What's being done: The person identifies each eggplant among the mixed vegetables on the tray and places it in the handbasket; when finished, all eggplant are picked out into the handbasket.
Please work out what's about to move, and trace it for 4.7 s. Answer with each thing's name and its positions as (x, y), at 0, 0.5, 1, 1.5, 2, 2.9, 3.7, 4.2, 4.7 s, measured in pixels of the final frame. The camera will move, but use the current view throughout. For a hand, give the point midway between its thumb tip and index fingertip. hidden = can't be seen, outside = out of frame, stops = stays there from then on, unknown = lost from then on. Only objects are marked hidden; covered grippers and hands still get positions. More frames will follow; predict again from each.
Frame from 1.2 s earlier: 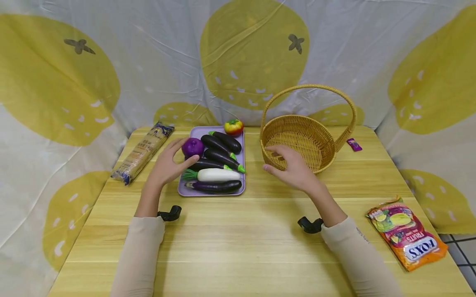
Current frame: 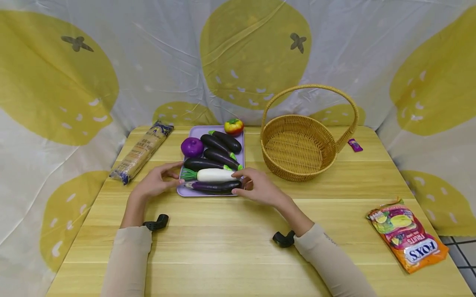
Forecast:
slender eggplant with a pale purple stem: (215, 186) (217, 187) (218, 188) (226, 181) (252, 164) (296, 143) (293, 138) stops
right hand: (227, 185) (224, 189) (227, 187) (237, 181) (264, 166) (307, 143) (302, 138) (301, 135) (294, 139)

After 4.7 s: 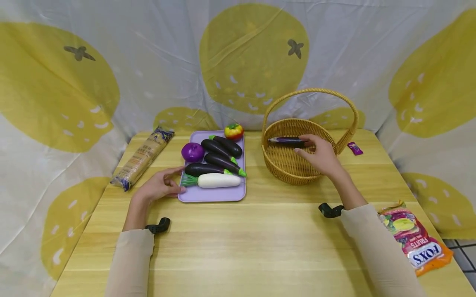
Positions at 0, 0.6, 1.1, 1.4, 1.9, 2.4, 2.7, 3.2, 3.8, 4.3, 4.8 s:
dark eggplant with a green stem: (222, 162) (222, 162) (222, 162) (222, 162) (222, 162) (221, 161) (221, 161) (221, 159) (230, 158) (249, 155) (278, 151)
right hand: (293, 143) (261, 160) (237, 169) (233, 167) (231, 166) (226, 165) (225, 165) (226, 164) (237, 161) (257, 158) (285, 152)

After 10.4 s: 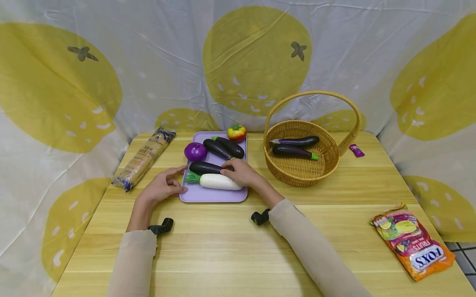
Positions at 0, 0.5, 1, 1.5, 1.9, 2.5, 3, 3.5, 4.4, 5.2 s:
dark eggplant with a green stem: (209, 168) (217, 167) (230, 160) (252, 158) (275, 155) (294, 153) (291, 158) stops
right hand: (216, 170) (223, 166) (236, 162) (259, 161) (281, 157) (300, 155) (296, 159) (295, 155) (258, 156) (234, 158)

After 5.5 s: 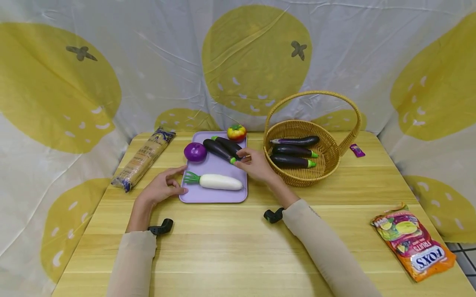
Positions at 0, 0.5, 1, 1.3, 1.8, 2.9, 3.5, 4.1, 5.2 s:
dark eggplant with a green stem: (218, 149) (218, 149) (218, 150) (218, 149) (220, 149) (233, 149) (267, 148) (293, 155) (294, 166)
right hand: (231, 159) (226, 158) (222, 158) (223, 158) (227, 157) (246, 158) (280, 156) (307, 160) (306, 167)

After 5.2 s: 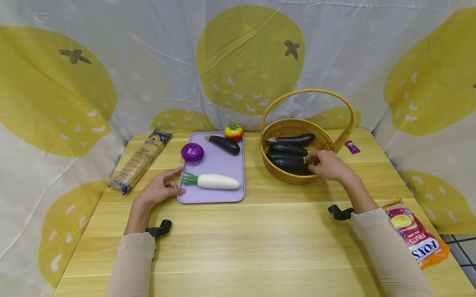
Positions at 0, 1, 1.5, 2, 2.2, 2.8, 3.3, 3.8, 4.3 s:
right hand: (302, 165) (280, 152) (250, 153) (232, 152) (230, 150) (227, 147) stops

